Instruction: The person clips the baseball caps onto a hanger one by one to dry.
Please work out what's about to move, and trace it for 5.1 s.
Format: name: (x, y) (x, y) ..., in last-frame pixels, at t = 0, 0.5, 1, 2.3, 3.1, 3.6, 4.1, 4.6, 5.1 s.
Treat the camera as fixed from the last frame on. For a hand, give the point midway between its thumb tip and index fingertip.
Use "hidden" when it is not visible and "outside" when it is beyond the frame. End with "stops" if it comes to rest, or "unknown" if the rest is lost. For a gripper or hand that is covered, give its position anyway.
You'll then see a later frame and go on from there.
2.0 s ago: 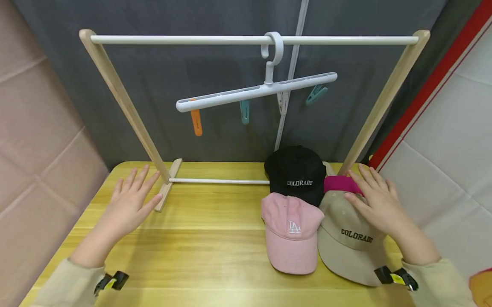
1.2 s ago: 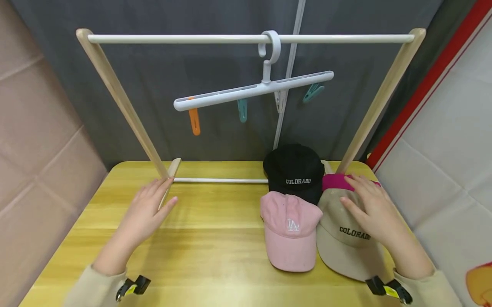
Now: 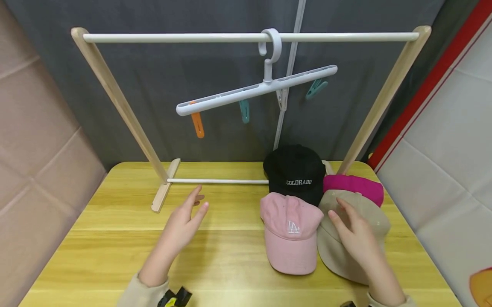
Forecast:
left hand: (202, 194) (210, 195) (220, 197) (242, 210) (252, 217) (256, 219) (263, 224) stops
right hand: (336, 206) (333, 211) (330, 215) (321, 227) (316, 229) (315, 230) (313, 232) (311, 232) (309, 234)

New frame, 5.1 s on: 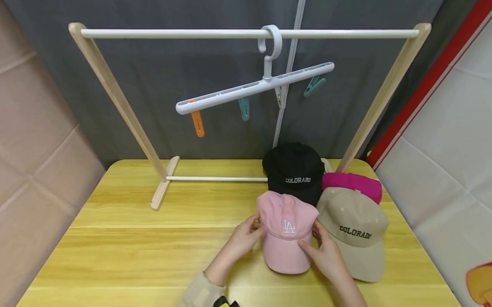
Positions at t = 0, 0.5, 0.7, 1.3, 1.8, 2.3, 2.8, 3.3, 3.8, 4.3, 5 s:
light pink LA baseball cap: (287, 230) (286, 229) (285, 227) (280, 223) (276, 219) (270, 215) (267, 212) (261, 208) (257, 205) (253, 202) (247, 199)
left hand: (263, 223) (262, 221) (261, 220) (255, 216) (251, 216) (246, 213) (242, 210) (236, 206) (232, 206) (227, 202) (221, 199)
right hand: (308, 231) (307, 230) (306, 230) (305, 225) (298, 222) (294, 218) (294, 214) (290, 210) (285, 204) (281, 201) (274, 199)

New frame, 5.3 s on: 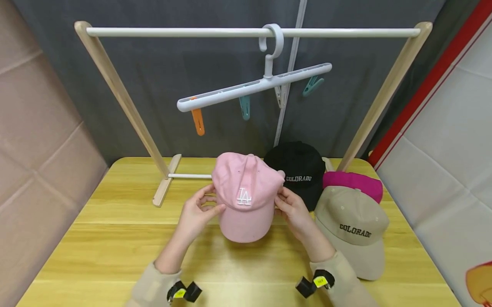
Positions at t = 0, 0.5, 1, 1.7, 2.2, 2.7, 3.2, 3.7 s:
light pink LA baseball cap: (247, 196) (246, 193) (246, 192) (246, 191) (245, 191) (244, 190) (243, 187) (242, 186)
left hand: (220, 196) (219, 193) (212, 180) (201, 155) (197, 141) (199, 127) (201, 117) (201, 109)
right hand: (271, 195) (272, 192) (273, 191) (273, 190) (273, 188) (272, 187) (271, 184) (270, 183)

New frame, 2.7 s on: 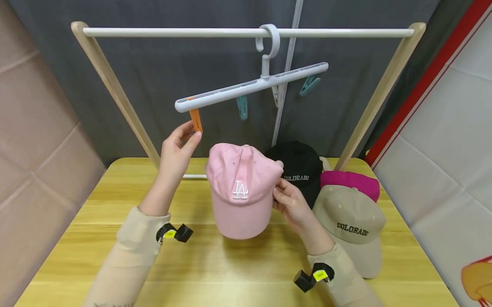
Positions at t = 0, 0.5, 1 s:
left hand: (196, 126) (199, 117) (198, 109)

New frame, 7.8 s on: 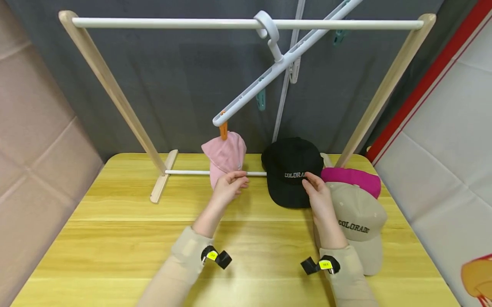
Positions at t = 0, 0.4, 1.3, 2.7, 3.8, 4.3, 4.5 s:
black Colorado baseball cap: (293, 171) (293, 171) (293, 171) (292, 174) (285, 175) stops
left hand: (246, 177) (251, 179) (260, 181) (267, 184) (263, 189) stops
right hand: (307, 177) (313, 177) (315, 179) (313, 184) (308, 190) (306, 193) (305, 193)

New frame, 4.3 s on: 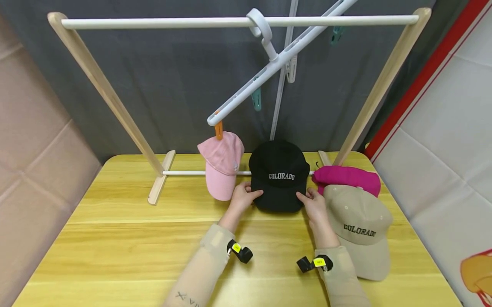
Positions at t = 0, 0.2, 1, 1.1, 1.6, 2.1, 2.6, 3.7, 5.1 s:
black Colorado baseball cap: (279, 175) (279, 174) (279, 174) (279, 174) (280, 173) (280, 172) (281, 170) (282, 163) (284, 154)
left hand: (258, 188) (257, 189) (257, 187) (257, 187) (256, 187) (256, 187) (256, 186) (253, 177) (253, 167)
right hand: (304, 191) (303, 191) (302, 189) (302, 189) (304, 186) (303, 186) (304, 183) (307, 176) (312, 169)

